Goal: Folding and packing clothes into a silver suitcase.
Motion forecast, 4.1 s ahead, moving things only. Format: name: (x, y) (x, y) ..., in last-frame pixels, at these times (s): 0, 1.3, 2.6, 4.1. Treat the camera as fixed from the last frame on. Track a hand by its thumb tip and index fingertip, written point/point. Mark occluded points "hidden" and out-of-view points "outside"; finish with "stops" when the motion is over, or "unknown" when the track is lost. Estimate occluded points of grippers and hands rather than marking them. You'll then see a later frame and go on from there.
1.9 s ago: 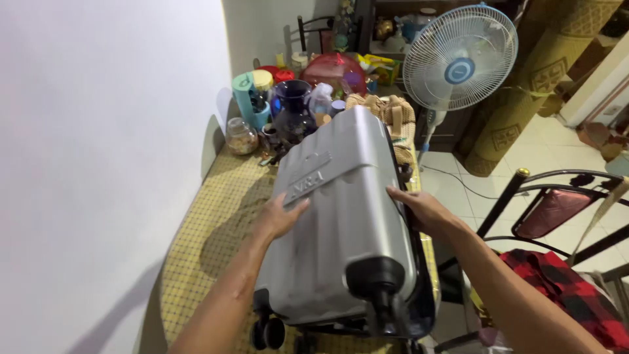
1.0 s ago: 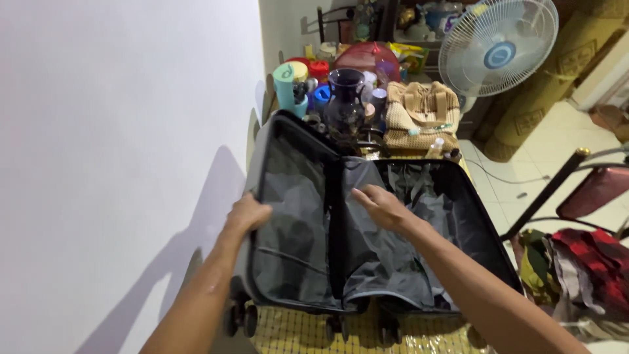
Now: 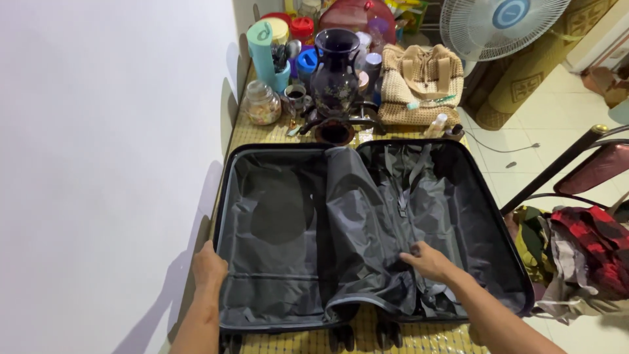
left hand: (219, 258)/(211, 244) (266, 239)/(249, 224) (265, 233)/(253, 225) (290, 219)/(277, 198)
right hand: (403, 255)/(415, 249) (434, 235)/(431, 239) (385, 221)/(391, 202) (306, 225)/(318, 197)

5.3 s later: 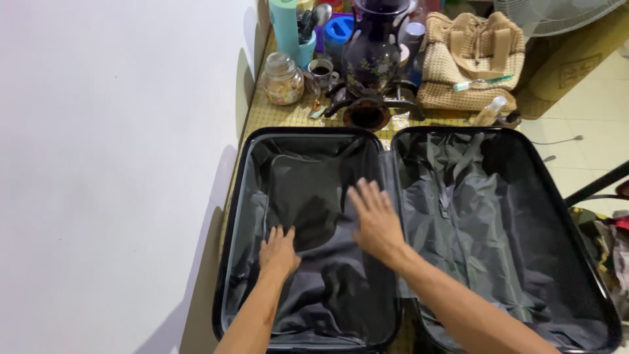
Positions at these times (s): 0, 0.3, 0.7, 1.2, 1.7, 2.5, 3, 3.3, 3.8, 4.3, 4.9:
left hand: (304, 260)/(296, 226) (402, 244)/(375, 214) (407, 246)/(376, 218) (369, 214)/(359, 211) (359, 216)/(340, 209) (415, 240)/(382, 197) (419, 246)/(384, 197) (418, 255)/(382, 202) (425, 254)/(381, 209) (357, 243)/(340, 225) (326, 251)/(308, 227)
right hand: (354, 233)/(355, 191) (402, 222)/(397, 218) (414, 241)/(418, 219) (444, 218)/(458, 192) (482, 179)/(496, 147) (436, 268)/(431, 246) (449, 276)/(433, 252) (468, 237)/(473, 206) (482, 240)/(498, 216) (508, 254)/(521, 233) (556, 225)/(553, 190)

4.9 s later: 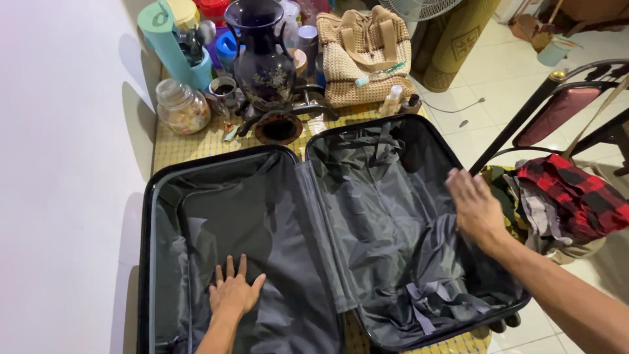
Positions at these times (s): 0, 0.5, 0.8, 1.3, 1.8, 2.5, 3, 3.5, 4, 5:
red and black plaid shorts: (575, 197) (575, 197) (575, 197) (575, 197) (575, 197) (575, 197) (576, 180) (570, 176) (587, 168) outside
left hand: (263, 277)/(242, 255) (268, 263)/(244, 247) (262, 252)/(241, 252) (353, 232)/(328, 212) (411, 184)/(399, 180) (558, 162)/(545, 158) (572, 164)/(560, 152) (555, 163)/(543, 153) (601, 144)/(605, 124) outside
right hand: (467, 205)/(460, 172) (403, 229)/(404, 200) (377, 248)/(379, 219) (417, 227)/(414, 203) (507, 186)/(516, 159) (628, 200)/outside (613, 196)/(626, 176) (617, 186)/(619, 178) outside outside

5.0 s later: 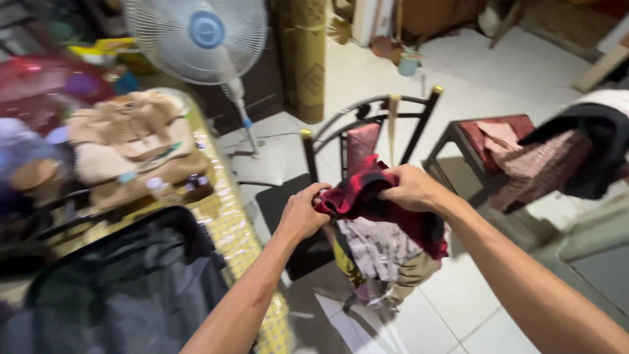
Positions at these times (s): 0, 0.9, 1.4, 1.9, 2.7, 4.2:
red and black plaid shorts: (383, 205) (129, 340) outside outside outside outside
left hand: (329, 213)/(328, 189) outside outside outside outside outside
right hand: (384, 196)/(376, 189) outside/(72, 352) outside (83, 353)/(82, 348) (156, 307)/(170, 295) (192, 335)/(208, 319)

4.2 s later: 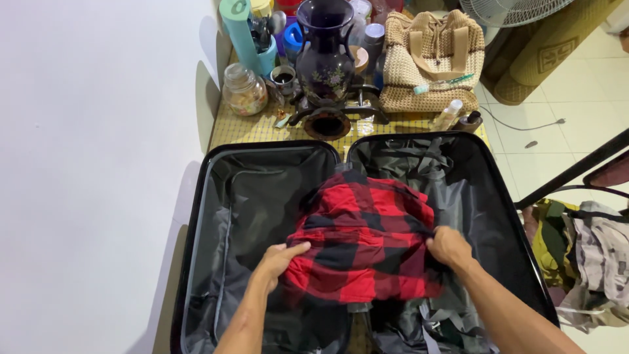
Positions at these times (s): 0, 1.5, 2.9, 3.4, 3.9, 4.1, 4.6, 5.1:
red and black plaid shorts: (362, 238) (371, 243) (379, 200) (417, 259) (420, 238) (428, 240) (447, 238) (437, 237)
left hand: (307, 247)/(302, 249) (325, 205)/(331, 200) (295, 134)/(299, 128) (321, 178)/(330, 183) (334, 182)/(339, 177) (393, 147)/(393, 125) (424, 199)/(414, 174) (408, 198)/(392, 174)
right hand: (427, 240)/(437, 234) (386, 209)/(388, 191) (463, 218)/(460, 210) (487, 232)/(487, 228) (486, 247)/(481, 257) (486, 256)/(489, 262) (445, 219)/(459, 189) (437, 191)/(454, 168)

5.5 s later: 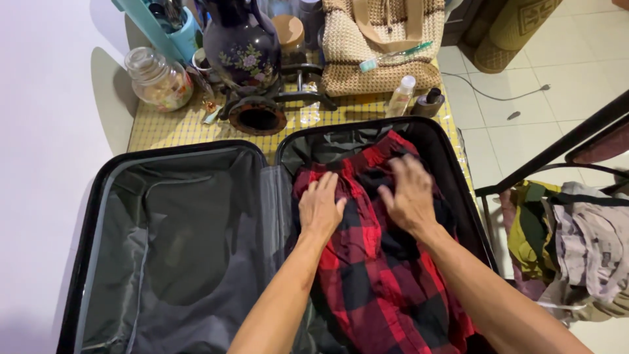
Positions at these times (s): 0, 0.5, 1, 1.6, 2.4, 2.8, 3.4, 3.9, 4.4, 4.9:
red and black plaid shorts: (383, 246) (383, 260) (364, 256) (283, 266) (270, 285) (266, 278) (272, 275) (267, 279) (275, 273) (273, 279)
left hand: (346, 203)/(335, 175) (366, 186)/(368, 137) (294, 186)/(291, 172) (85, 245)/(119, 212) (263, 236)/(256, 215) (222, 247)/(212, 228) (237, 240)/(228, 217) (250, 269)/(239, 238) (222, 241)/(192, 237) (220, 236)/(221, 234)
right hand: (381, 189)/(395, 160) (377, 185)/(377, 166) (402, 225)/(407, 217) (383, 203)/(385, 212) (272, 240)/(283, 210) (305, 231)/(321, 210) (305, 233)/(311, 208) (302, 266)/(308, 238) (308, 209)/(308, 172) (285, 213)/(288, 205)

